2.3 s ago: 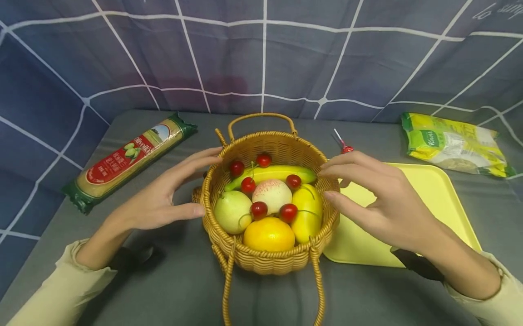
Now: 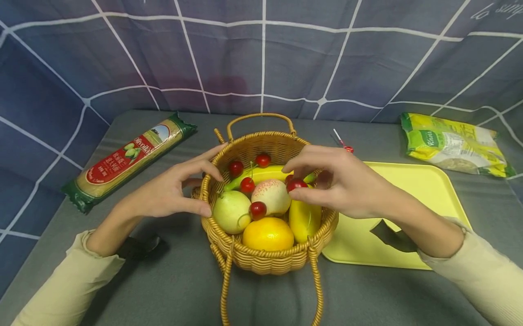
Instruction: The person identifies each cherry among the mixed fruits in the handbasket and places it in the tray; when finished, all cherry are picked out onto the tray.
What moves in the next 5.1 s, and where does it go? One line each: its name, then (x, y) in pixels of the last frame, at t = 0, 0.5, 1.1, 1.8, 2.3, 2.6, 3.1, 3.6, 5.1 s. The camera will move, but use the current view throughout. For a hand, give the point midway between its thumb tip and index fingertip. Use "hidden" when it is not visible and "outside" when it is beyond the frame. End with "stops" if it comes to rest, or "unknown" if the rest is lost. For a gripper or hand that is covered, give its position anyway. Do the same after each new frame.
red cherry: (297, 187) (348, 170) (380, 191) (381, 204) (378, 209) stops
red cherry: (257, 210) (257, 210) (257, 210) (257, 210) (257, 210) (257, 210) (257, 210) (257, 210) (262, 196)
right hand: (288, 187) (346, 170) (374, 190) (372, 201) (377, 191) (366, 187) (287, 201) (255, 212) (252, 204)

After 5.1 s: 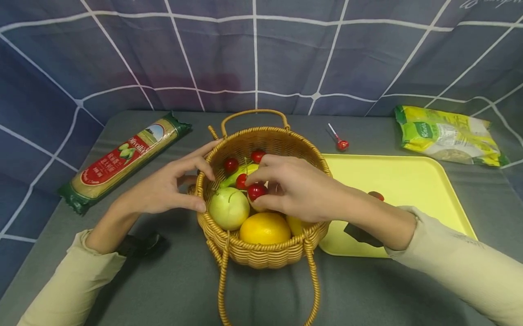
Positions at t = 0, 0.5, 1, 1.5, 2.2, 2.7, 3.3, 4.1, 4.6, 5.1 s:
red cherry: (257, 192) (302, 171) (383, 170) (398, 200) (394, 202) (396, 194) stops
right hand: (247, 200) (297, 176) (380, 173) (397, 199) (395, 201) (403, 190) (347, 173) (262, 175) (262, 185) (265, 178)

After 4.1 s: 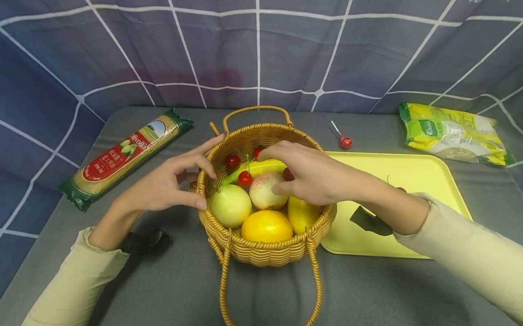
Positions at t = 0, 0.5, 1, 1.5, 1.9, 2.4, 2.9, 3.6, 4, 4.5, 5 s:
red cherry: (288, 174) (283, 173) (279, 172) (275, 172) (271, 173) (291, 166) (357, 163) (411, 208) (408, 219) stops
right hand: (264, 173) (264, 183) (268, 176) (265, 175) (264, 178) (281, 172) (351, 167) (412, 210) (410, 220) (410, 220) (401, 207)

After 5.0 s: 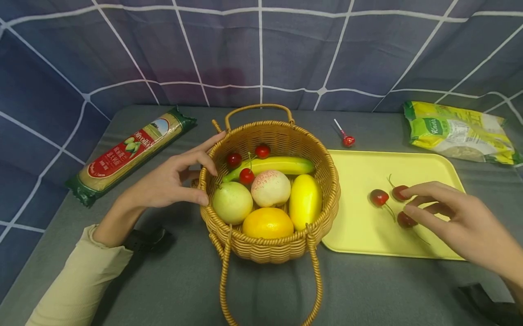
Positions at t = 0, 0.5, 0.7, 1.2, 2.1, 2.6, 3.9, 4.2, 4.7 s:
red cherry: (247, 177) (247, 177) (247, 177) (247, 177) (252, 179) (253, 169) (420, 195) (423, 205) (418, 207)
right hand: (403, 206) (320, 183) (278, 177) (244, 181) (249, 184) (244, 174) (418, 197) (425, 207) (422, 209)

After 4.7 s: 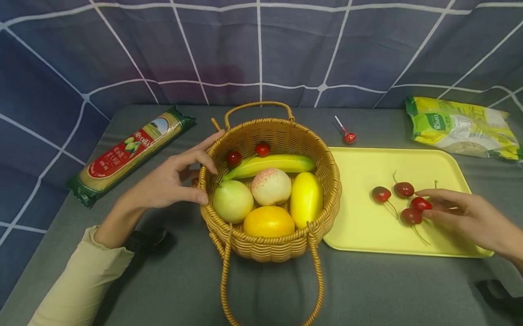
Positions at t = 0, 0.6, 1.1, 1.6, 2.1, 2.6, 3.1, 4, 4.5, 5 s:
red cherry: (262, 149) (262, 149) (262, 149) (262, 149) (262, 149) (264, 154) (263, 154) (255, 157) (270, 161) (343, 152)
right hand: (425, 206) (431, 199) (387, 185) (296, 146) (256, 156) (255, 163) (255, 158) (249, 163) (263, 165) (335, 157)

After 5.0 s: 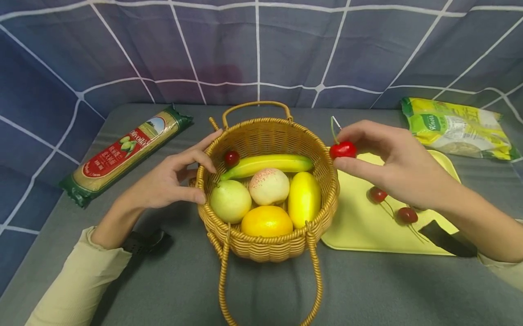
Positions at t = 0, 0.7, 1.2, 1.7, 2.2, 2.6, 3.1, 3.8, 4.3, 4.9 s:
red cherry: (342, 151) (387, 178) (382, 184) (381, 185) (379, 185) hidden hidden hidden hidden hidden
right hand: (334, 156) (385, 180) (380, 191) (379, 189) (371, 165) (312, 143) (224, 156) (222, 174) (221, 172) (229, 177)

